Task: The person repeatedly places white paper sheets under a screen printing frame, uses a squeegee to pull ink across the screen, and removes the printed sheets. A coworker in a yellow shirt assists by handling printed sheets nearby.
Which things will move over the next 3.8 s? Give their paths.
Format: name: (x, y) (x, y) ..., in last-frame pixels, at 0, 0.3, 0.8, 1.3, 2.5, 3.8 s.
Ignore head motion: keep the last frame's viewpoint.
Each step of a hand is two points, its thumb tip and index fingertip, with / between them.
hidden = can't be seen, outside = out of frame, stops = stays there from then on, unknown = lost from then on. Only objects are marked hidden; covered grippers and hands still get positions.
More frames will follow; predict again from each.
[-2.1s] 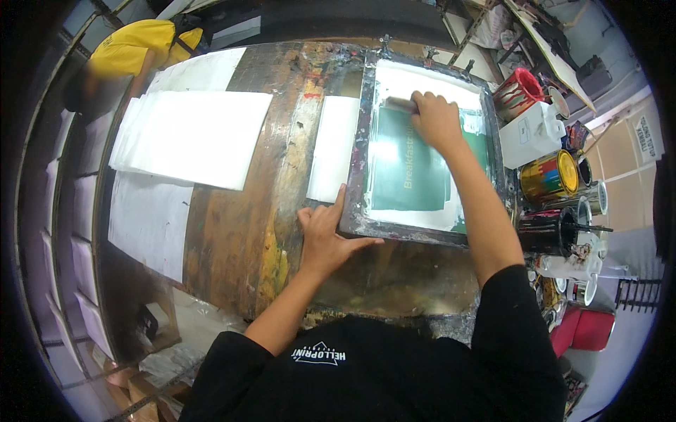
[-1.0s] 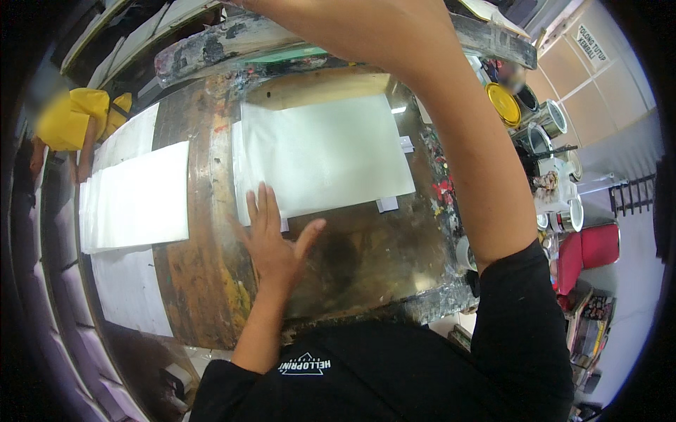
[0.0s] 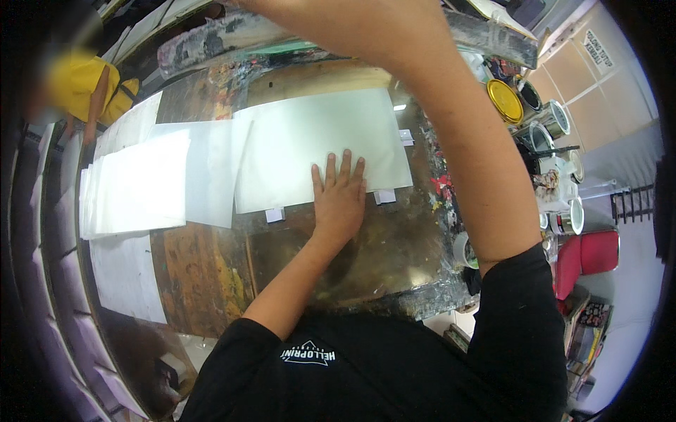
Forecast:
screen printing frame: (338, 44) (330, 43) (320, 37) (341, 125) (338, 108) (347, 131)
wooden squeegee: hidden hidden hidden (332, 179) (313, 113) (331, 192)
left hand: (363, 183)/(359, 158) (358, 177)/(355, 155) (372, 184)/(367, 158) (316, 223)/(263, 180) (297, 187)/(231, 139) (312, 230)/(267, 189)
right hand: outside/(331, 10) outside/(324, 5) outside (353, 184)/(336, 163) (286, 124)/(344, 102) (348, 201)/(335, 182)

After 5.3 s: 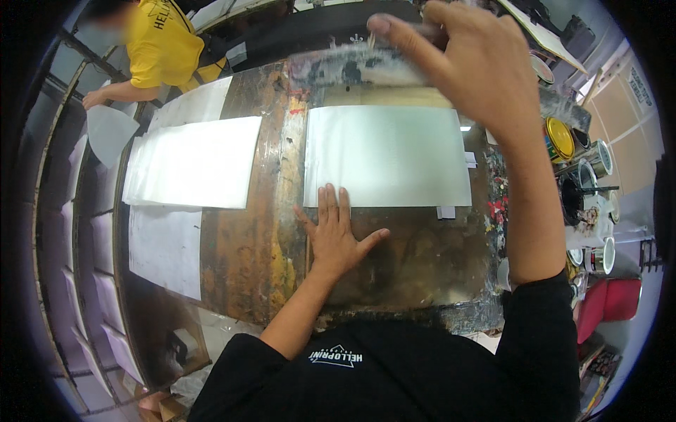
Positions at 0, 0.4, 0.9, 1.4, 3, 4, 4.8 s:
screen printing frame: (423, 74) (425, 55) (441, 71) (443, 69) (417, 145) (427, 124) (434, 65)
wooden squeegee: (423, 34) (421, 28) (420, 22) hidden (398, 208) (420, 124) (428, 19)
translucent white sheet: (386, 155) (389, 147) (277, 148) (277, 148) (277, 148) (277, 148) hidden
translucent white sheet: hidden hidden (392, 155) (392, 155) (392, 155) (392, 155) (306, 146)
left hand: (382, 228)/(336, 189) (327, 170)/(321, 154) (414, 201)/(411, 168) (432, 194)/(427, 172) (374, 238)/(331, 189) (382, 199)/(323, 144) (250, 168)/(231, 148)
right hand: (373, 40)/(446, 48) (375, 0)/(446, 37) (380, 16)/(443, 39) (374, 1)/(449, 36) (413, 219)/(406, 201) (396, 144)/(444, 125) (381, 13)/(449, 43)

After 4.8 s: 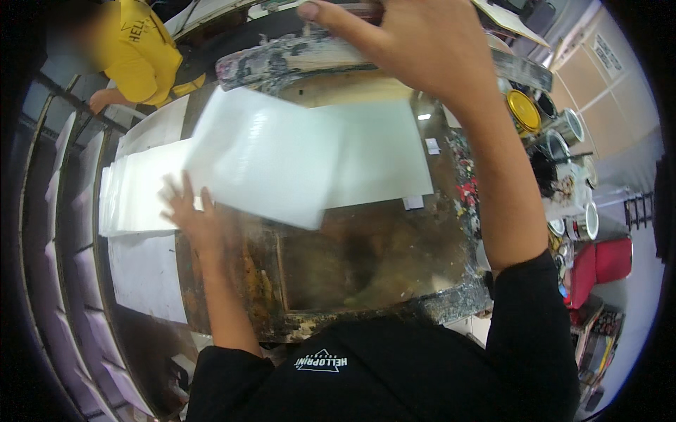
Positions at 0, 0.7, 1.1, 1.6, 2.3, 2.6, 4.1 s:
screen printing frame: (375, 58) (384, 56) (379, 59) (379, 141) (377, 104) (379, 141) (371, 80)
wooden squeegee: (364, 12) (362, 8) (361, 7) (371, 179) (374, 73) (367, 190) (373, 39)
translucent white sheet: (266, 156) (229, 192) stops
left hand: (214, 185)/(193, 168) (382, 199)/(385, 180) (386, 196)/(387, 176) (347, 216)/(290, 166) (329, 225)/(269, 161) (347, 228)/(300, 186) (350, 230)/(297, 196)
right hand: (312, 13)/(391, 33) outside/(398, 28) (312, 8)/(389, 24) (358, 188)/(379, 153) (336, 83)/(383, 64) (383, 194)/(376, 171) (325, 49)/(395, 51)

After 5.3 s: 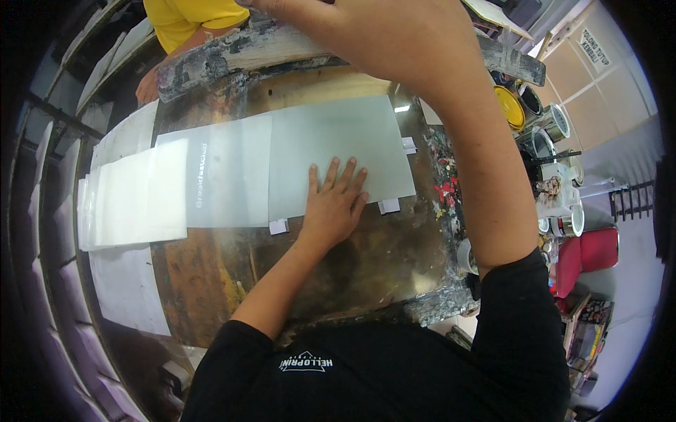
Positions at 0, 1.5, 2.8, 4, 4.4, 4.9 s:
screen printing frame: (338, 55) (343, 138) (297, 64) (300, 65) (306, 70) (306, 68)
wooden squeegee: hidden (327, 141) (358, 10) (380, 15) (389, 28) (388, 32)
translucent white sheet: (338, 153) (338, 153) (257, 132) (199, 143) stops
left hand: (363, 196)/(362, 170) (321, 247)/(266, 202) (178, 137)/(175, 135) (116, 192)/(105, 192) (114, 191)/(109, 186) (115, 188)/(110, 188)
right hand: (252, 3)/(357, 17) (342, 146)/(336, 130) (315, 7)/(371, 4) (350, 15)/(394, 16) (353, 30)/(387, 19) (355, 37)/(387, 21)

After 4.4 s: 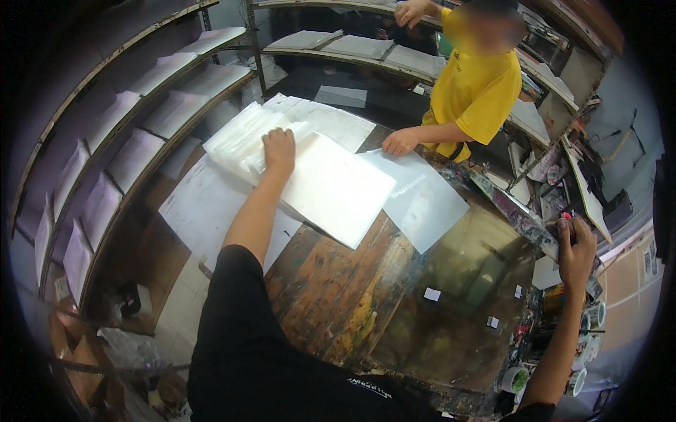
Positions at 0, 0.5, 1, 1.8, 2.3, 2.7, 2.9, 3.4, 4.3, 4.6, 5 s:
screen printing frame: (523, 219) (525, 220) (525, 221) (536, 233) (553, 230) (557, 217) (558, 215) (564, 222) (559, 224) stops
wooden squeegee: (570, 230) (570, 233) (571, 230) (563, 228) (558, 194) (566, 171) (563, 168) hidden hidden hidden hidden
bundle of white sheets: (306, 174) (308, 175) (310, 177) (313, 176) (303, 63) (451, 158) (480, 236) (465, 259) (462, 259) (466, 261) (469, 262)
left hand: (284, 144)/(283, 136) (283, 143)/(277, 137) (278, 159)/(268, 145) (282, 155)/(272, 138) (273, 42)/(258, 35) (427, 113)/(394, 103) (437, 186)/(419, 183) (425, 232)/(416, 224) (427, 236)/(414, 228) (432, 233)/(419, 198) (407, 280)/(424, 263)
right hand: (561, 223)/(569, 222) (560, 227)/(569, 224) (560, 225)/(570, 223) (556, 221)/(565, 231) (554, 193)/(555, 198) (564, 169)/(559, 180) (562, 167)/(558, 178) (573, 174)/(571, 190) stops

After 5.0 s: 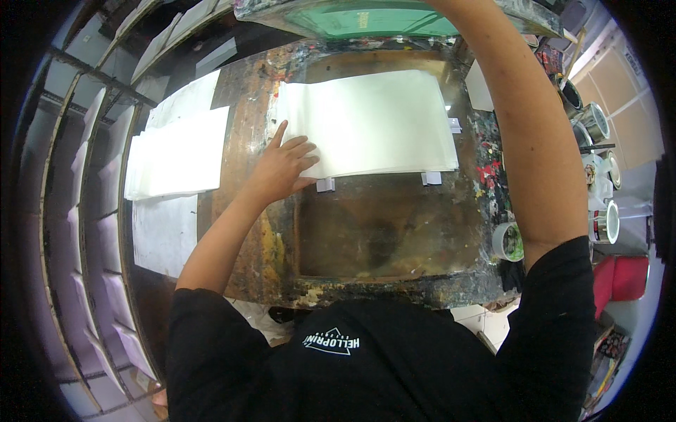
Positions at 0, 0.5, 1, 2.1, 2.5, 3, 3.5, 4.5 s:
bundle of white sheets: (368, 124) (368, 125) (370, 124) (365, 126) (366, 124) (366, 125) (368, 127) (424, 102)
left hand: (309, 182)/(316, 155) (314, 140)/(305, 109) (367, 81)/(354, 72) (429, 146)/(444, 141) (426, 143)/(432, 139) (444, 131)/(448, 133) (430, 101)/(425, 86) outside

